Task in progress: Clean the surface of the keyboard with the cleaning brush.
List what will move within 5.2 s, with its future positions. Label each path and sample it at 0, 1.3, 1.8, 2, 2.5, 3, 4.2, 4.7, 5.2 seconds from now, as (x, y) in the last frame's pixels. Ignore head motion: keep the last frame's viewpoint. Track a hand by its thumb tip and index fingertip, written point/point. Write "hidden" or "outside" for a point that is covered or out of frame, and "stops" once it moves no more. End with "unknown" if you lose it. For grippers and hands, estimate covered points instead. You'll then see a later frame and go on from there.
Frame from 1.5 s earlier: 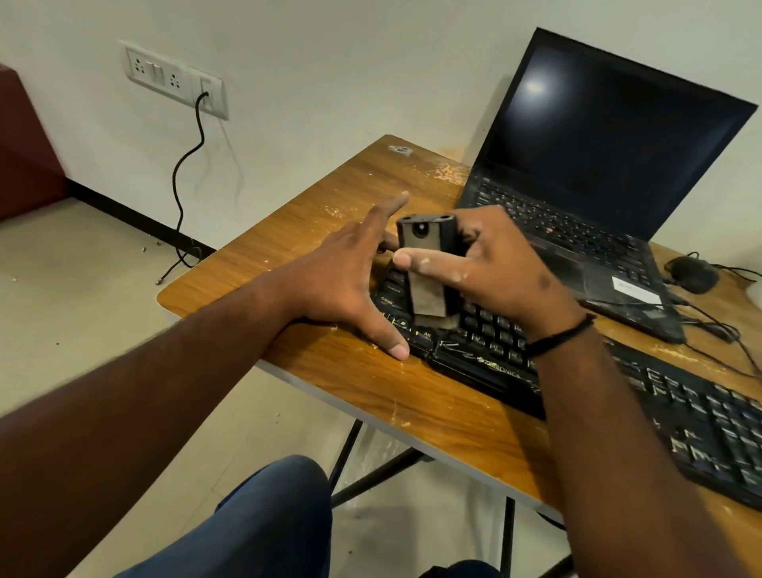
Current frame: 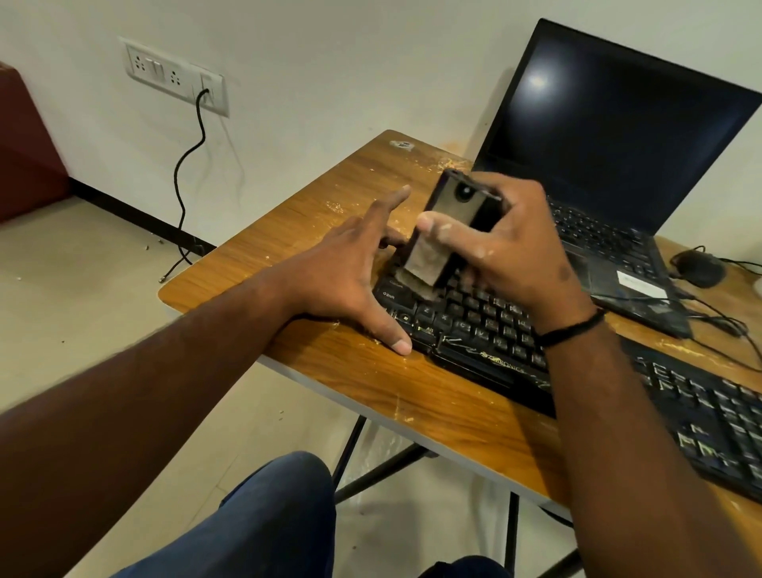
black and grey cleaning brush: (445, 234) (419, 279) (416, 242) (400, 253) (407, 260) (407, 273) (462, 233) (475, 252) (493, 241)
left hand: (415, 349)/(415, 192) (388, 357)/(418, 200) (380, 359)/(413, 229) (380, 360)/(405, 234) (381, 357)/(412, 214) (391, 357)/(412, 203) (408, 353)/(419, 198) (434, 364)/(443, 206) (435, 362)/(444, 207)
right hand: (422, 223)/(437, 221) (391, 272)/(395, 259) (387, 236)/(399, 229) (370, 249)/(383, 235) (386, 249)/(395, 238) (385, 246)/(392, 235) (438, 217)/(455, 217) (457, 230)/(469, 232) (471, 224)/(487, 228)

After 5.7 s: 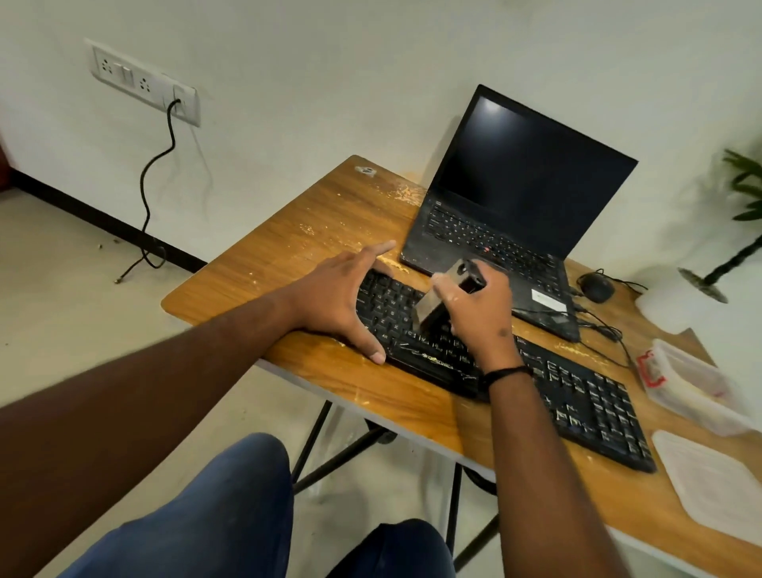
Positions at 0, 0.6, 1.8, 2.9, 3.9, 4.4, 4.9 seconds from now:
black and grey cleaning brush: (446, 296) (446, 304) (411, 314) (459, 337) (501, 366) (427, 321) (432, 313)
right hand: (437, 275)/(448, 285) (438, 279)/(448, 289) (395, 293)/(404, 301) (443, 312)/(450, 322) (490, 342)/(495, 353) (408, 305)/(413, 313) (418, 287)/(424, 308)

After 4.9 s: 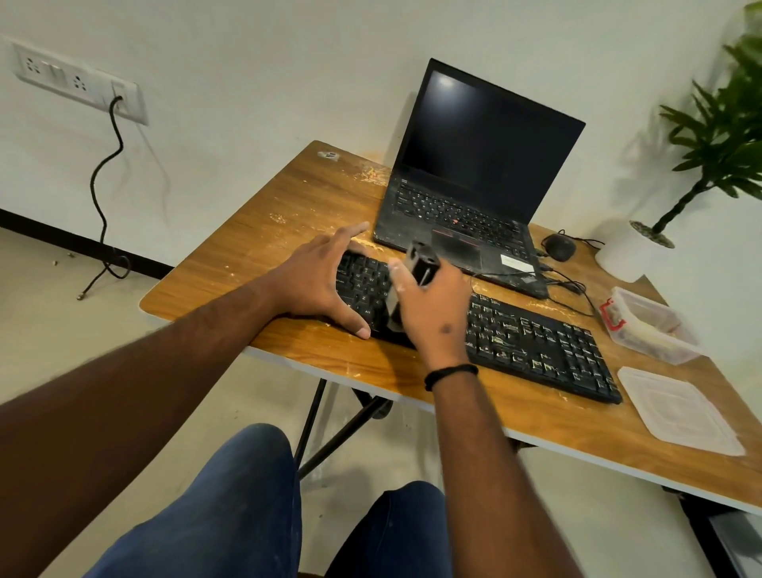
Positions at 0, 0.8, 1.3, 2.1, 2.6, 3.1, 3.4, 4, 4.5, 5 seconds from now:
black and grey cleaning brush: (410, 282) (400, 266) (396, 260) (443, 281) (447, 280) (439, 286) (439, 276) (476, 286) (426, 280) (445, 276)
right hand: (393, 260)/(402, 278) (377, 251)/(388, 257) (377, 247)/(387, 258) (437, 260)/(444, 275) (431, 267)/(438, 288) (422, 271)/(428, 293) (420, 261)/(428, 270) (481, 260)/(510, 243) (437, 250)/(460, 237) (457, 249)/(479, 240)

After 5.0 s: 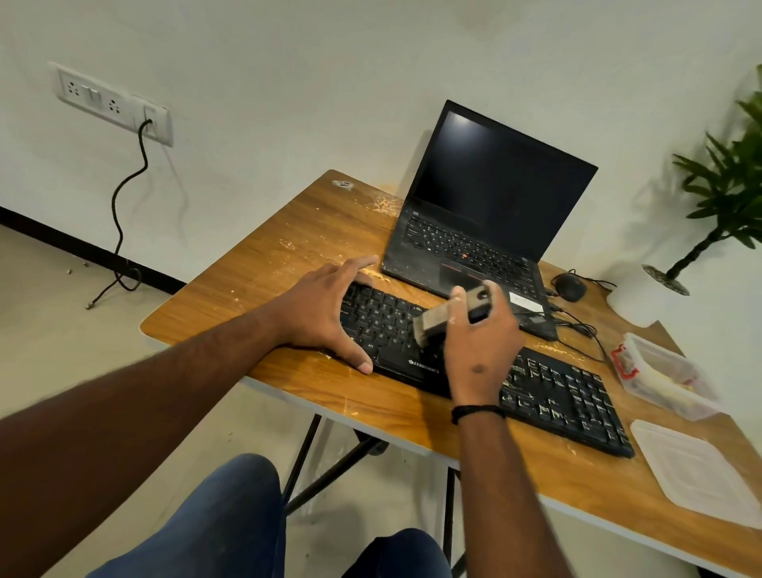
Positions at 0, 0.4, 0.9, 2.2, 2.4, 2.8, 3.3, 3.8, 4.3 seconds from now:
black and grey cleaning brush: (451, 315) (448, 311) (470, 312) (409, 290) (453, 302) (425, 305) (463, 322) (479, 321) (504, 297)
right hand: (465, 288)/(488, 279) (464, 286)/(489, 277) (487, 288)/(501, 286) (398, 278)/(412, 258) (441, 283)/(456, 275) (421, 286)/(431, 276) (455, 300)/(471, 296) (475, 298)/(494, 300) (516, 269)/(528, 281)

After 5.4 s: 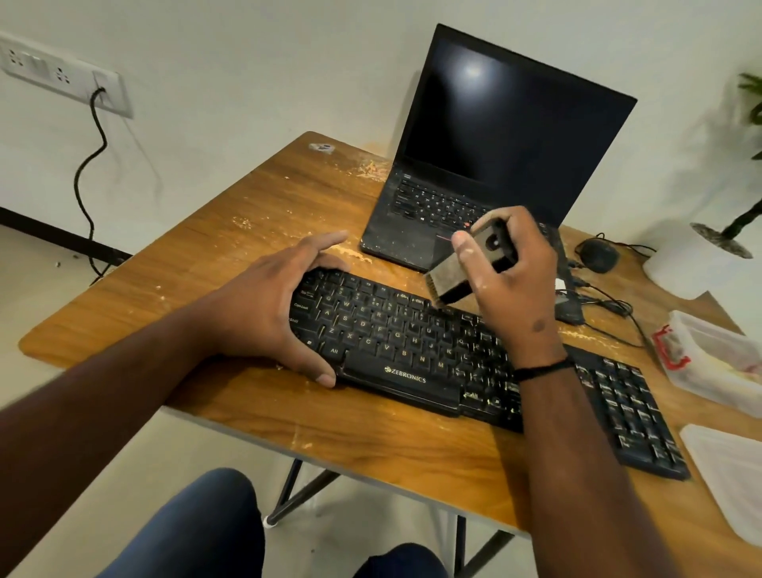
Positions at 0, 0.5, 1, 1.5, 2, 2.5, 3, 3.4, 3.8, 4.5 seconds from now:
black and grey cleaning brush: (470, 265) (444, 271) (432, 263) (425, 259) (445, 259) (477, 276) (468, 275) (468, 278) (421, 260) (588, 379)
left hand: (333, 390)/(355, 234) (332, 390)/(354, 233) (335, 387)/(352, 233) (333, 386)/(353, 231) (335, 386)/(352, 232) (333, 388)/(353, 233) (334, 387)/(352, 233) (334, 390)/(351, 234) (333, 388)/(353, 238) (421, 420)/(419, 336)
right hand: (456, 234)/(475, 231) (432, 239)/(451, 237) (418, 235)/(439, 231) (408, 235)/(428, 230) (420, 243)/(451, 226) (469, 239)/(486, 265) (460, 240)/(479, 262) (460, 245)/(477, 267) (412, 222)/(435, 248) (584, 335)/(602, 352)

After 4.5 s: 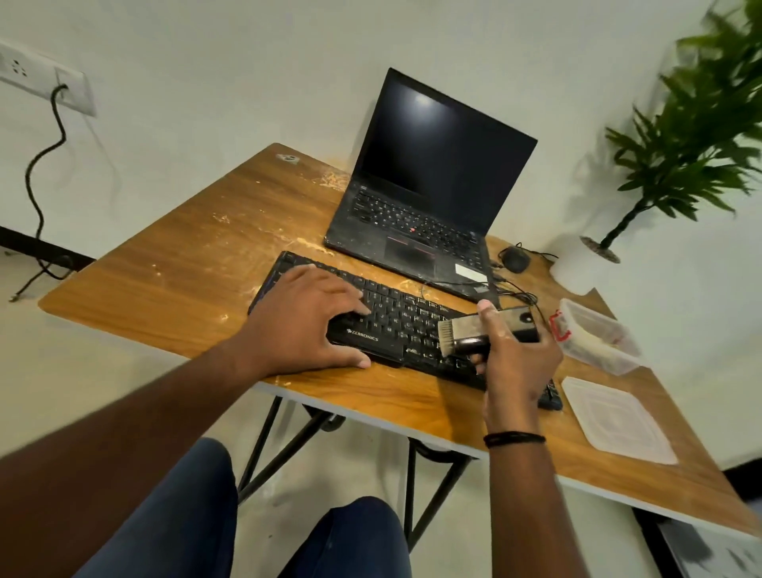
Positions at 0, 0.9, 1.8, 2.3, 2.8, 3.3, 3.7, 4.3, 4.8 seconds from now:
black and grey cleaning brush: (488, 331) (429, 322) (482, 339) (504, 342) (510, 353) (508, 349) (465, 343) (497, 328) (489, 327)
right hand: (485, 300)/(497, 312) (420, 292)/(434, 305) (475, 309)/(483, 319) (492, 313)/(505, 324) (506, 321)/(522, 331) (511, 320)/(517, 332) (470, 315)/(472, 327) (488, 307)/(502, 316) (479, 307)/(493, 315)

